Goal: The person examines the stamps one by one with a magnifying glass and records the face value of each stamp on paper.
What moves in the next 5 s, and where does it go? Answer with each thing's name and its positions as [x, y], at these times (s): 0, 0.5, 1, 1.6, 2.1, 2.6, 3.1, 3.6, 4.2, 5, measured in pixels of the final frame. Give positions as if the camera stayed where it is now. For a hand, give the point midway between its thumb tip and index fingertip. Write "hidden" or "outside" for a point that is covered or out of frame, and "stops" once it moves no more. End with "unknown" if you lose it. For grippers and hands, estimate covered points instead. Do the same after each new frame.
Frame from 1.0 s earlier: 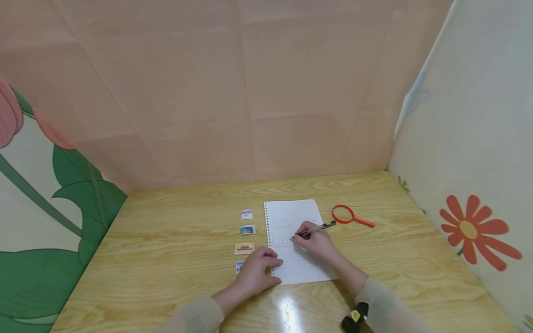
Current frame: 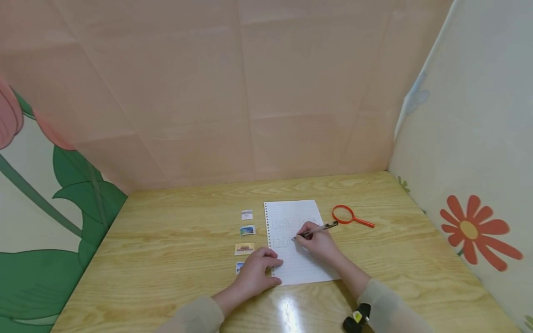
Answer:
black pen: [316, 231] [317, 235] [322, 233] [332, 231] [333, 237] [330, 244] [320, 246] [343, 240] [376, 232] [389, 234]
right hand: [307, 238] [309, 243] [314, 240] [320, 232] [321, 229] [323, 227] [323, 227] [342, 218] [373, 213] [388, 216]

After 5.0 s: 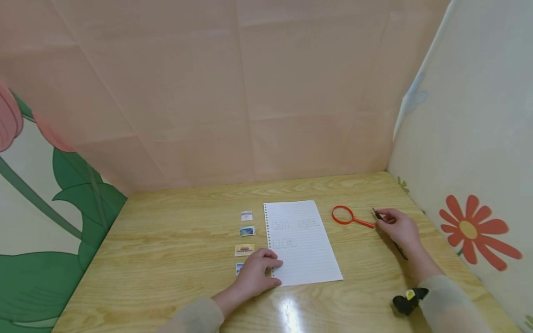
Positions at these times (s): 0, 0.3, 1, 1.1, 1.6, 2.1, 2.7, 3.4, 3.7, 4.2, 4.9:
red magnifying glass: [351, 218] [351, 218] [351, 218] [351, 218] [351, 218] [351, 218] [347, 218] [346, 217] [346, 218] [331, 217] [284, 213]
right hand: [387, 216] [388, 217] [387, 219] [387, 218] [372, 222] [366, 223] [361, 222] [361, 221] [361, 221] [347, 219] [299, 216]

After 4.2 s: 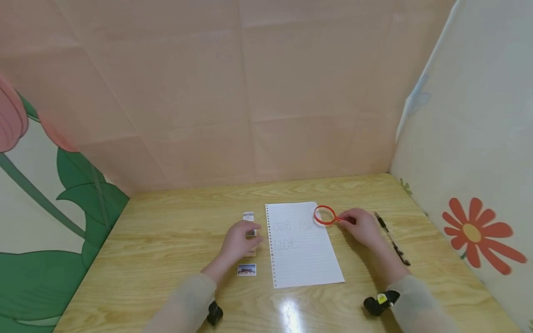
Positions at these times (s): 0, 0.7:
red magnifying glass: [333, 218] [286, 214]
left hand: [271, 233] [256, 216]
right hand: [349, 221] [301, 218]

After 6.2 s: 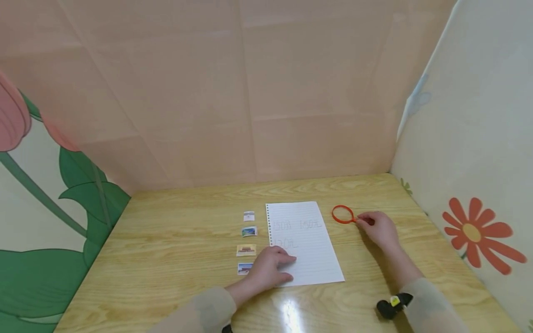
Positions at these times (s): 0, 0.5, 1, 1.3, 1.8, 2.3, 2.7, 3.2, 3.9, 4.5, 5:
black pen: [392, 239] [392, 239] [392, 239] [392, 239] [392, 238] [392, 239] [389, 235] [387, 234] [367, 240] [353, 233] [341, 226]
right hand: [369, 219] [381, 218] [391, 220] [389, 221] [388, 221] [389, 221] [391, 221] [390, 218] [367, 218] [340, 225] [328, 228]

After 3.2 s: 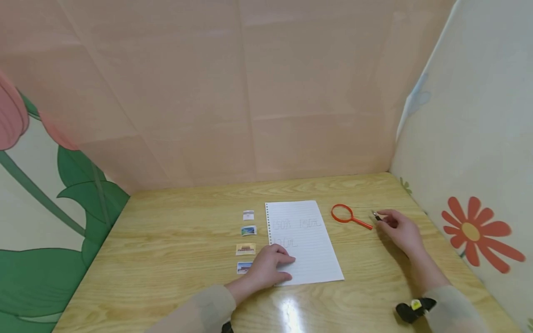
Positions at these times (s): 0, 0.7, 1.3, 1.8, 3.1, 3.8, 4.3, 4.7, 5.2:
black pen: [386, 233] [366, 239] [352, 232] [340, 225] [331, 229] [328, 227] [334, 234] stops
right hand: [389, 217] [366, 217] [339, 224] [327, 227] [323, 236] [320, 233] [326, 241] [321, 241] [322, 237]

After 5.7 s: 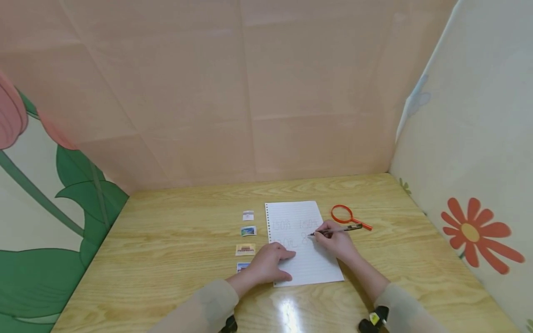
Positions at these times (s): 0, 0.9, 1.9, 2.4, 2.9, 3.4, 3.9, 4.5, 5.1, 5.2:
black pen: [336, 230] [334, 231] [335, 226] [334, 228] [342, 227] [344, 226] [342, 227] [343, 227] stops
right hand: [326, 235] [326, 238] [327, 231] [326, 234] [332, 232] [336, 231] [333, 231] [334, 232] [337, 233] [339, 233]

